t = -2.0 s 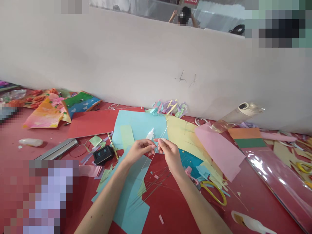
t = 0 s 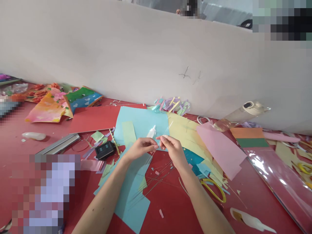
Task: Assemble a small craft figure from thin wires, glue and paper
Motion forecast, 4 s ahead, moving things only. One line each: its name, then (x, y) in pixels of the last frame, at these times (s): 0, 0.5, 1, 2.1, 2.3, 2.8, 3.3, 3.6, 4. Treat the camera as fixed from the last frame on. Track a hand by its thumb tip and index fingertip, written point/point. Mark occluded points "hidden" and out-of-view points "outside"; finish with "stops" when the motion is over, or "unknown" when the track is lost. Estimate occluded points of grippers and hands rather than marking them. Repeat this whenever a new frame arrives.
thin wire with pink paper wrap: (158, 144) (158, 143) (158, 145) (160, 157) stops
left hand: (159, 146)/(157, 149) (159, 147)/(157, 149) (158, 145)/(157, 148) (158, 159)/(156, 161) (159, 158)/(157, 161) stops
right hand: (162, 137)/(157, 140) (162, 136)/(157, 140) (164, 136)/(159, 141) (164, 155)/(161, 157) (165, 155)/(162, 158) (166, 154)/(162, 158) (167, 155)/(163, 158) stops

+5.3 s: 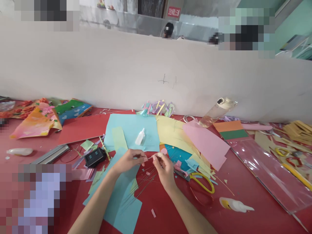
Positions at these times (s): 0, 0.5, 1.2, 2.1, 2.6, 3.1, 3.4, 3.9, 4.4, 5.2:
thin wire with pink paper wrap: (150, 158) (149, 157) (147, 156) (147, 158) (149, 158) (150, 162) (151, 162) stops
left hand: (148, 158)/(146, 163) (148, 157)/(145, 162) (146, 156)/(145, 162) (144, 160)/(143, 165) (146, 158)/(145, 165) (149, 162)/(148, 168) (149, 162)/(148, 168) (149, 162)/(148, 169) (148, 163)/(148, 170) (148, 165)/(148, 170)
right hand: (155, 156)/(153, 159) (153, 156)/(152, 159) (151, 155)/(151, 158) (150, 156)/(150, 160) (153, 156)/(153, 160) (154, 159)/(154, 163) (154, 159)/(154, 163) (154, 159)/(154, 162) (153, 160)/(153, 164) (152, 162)/(153, 166)

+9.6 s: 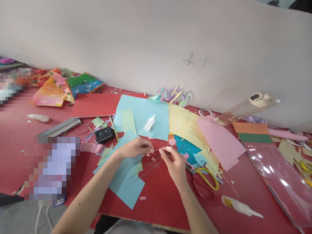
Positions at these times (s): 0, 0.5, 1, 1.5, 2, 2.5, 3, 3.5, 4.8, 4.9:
left hand: (154, 151)/(151, 155) (155, 151)/(152, 155) (155, 152)/(153, 156) (155, 151)/(155, 155) (155, 150)/(155, 155) (155, 150)/(155, 154) (155, 153)/(156, 155) (154, 153)/(156, 153) stops

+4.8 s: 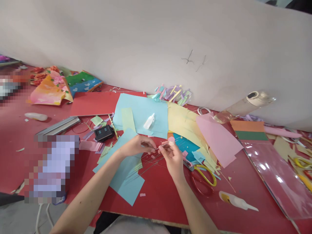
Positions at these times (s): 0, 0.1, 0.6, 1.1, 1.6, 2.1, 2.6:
right hand: (161, 146)/(162, 145) (161, 146)/(162, 145) (161, 147)/(163, 144) (163, 147)/(172, 138) (164, 147)/(183, 135) (165, 147)/(167, 146) (160, 151)/(161, 149)

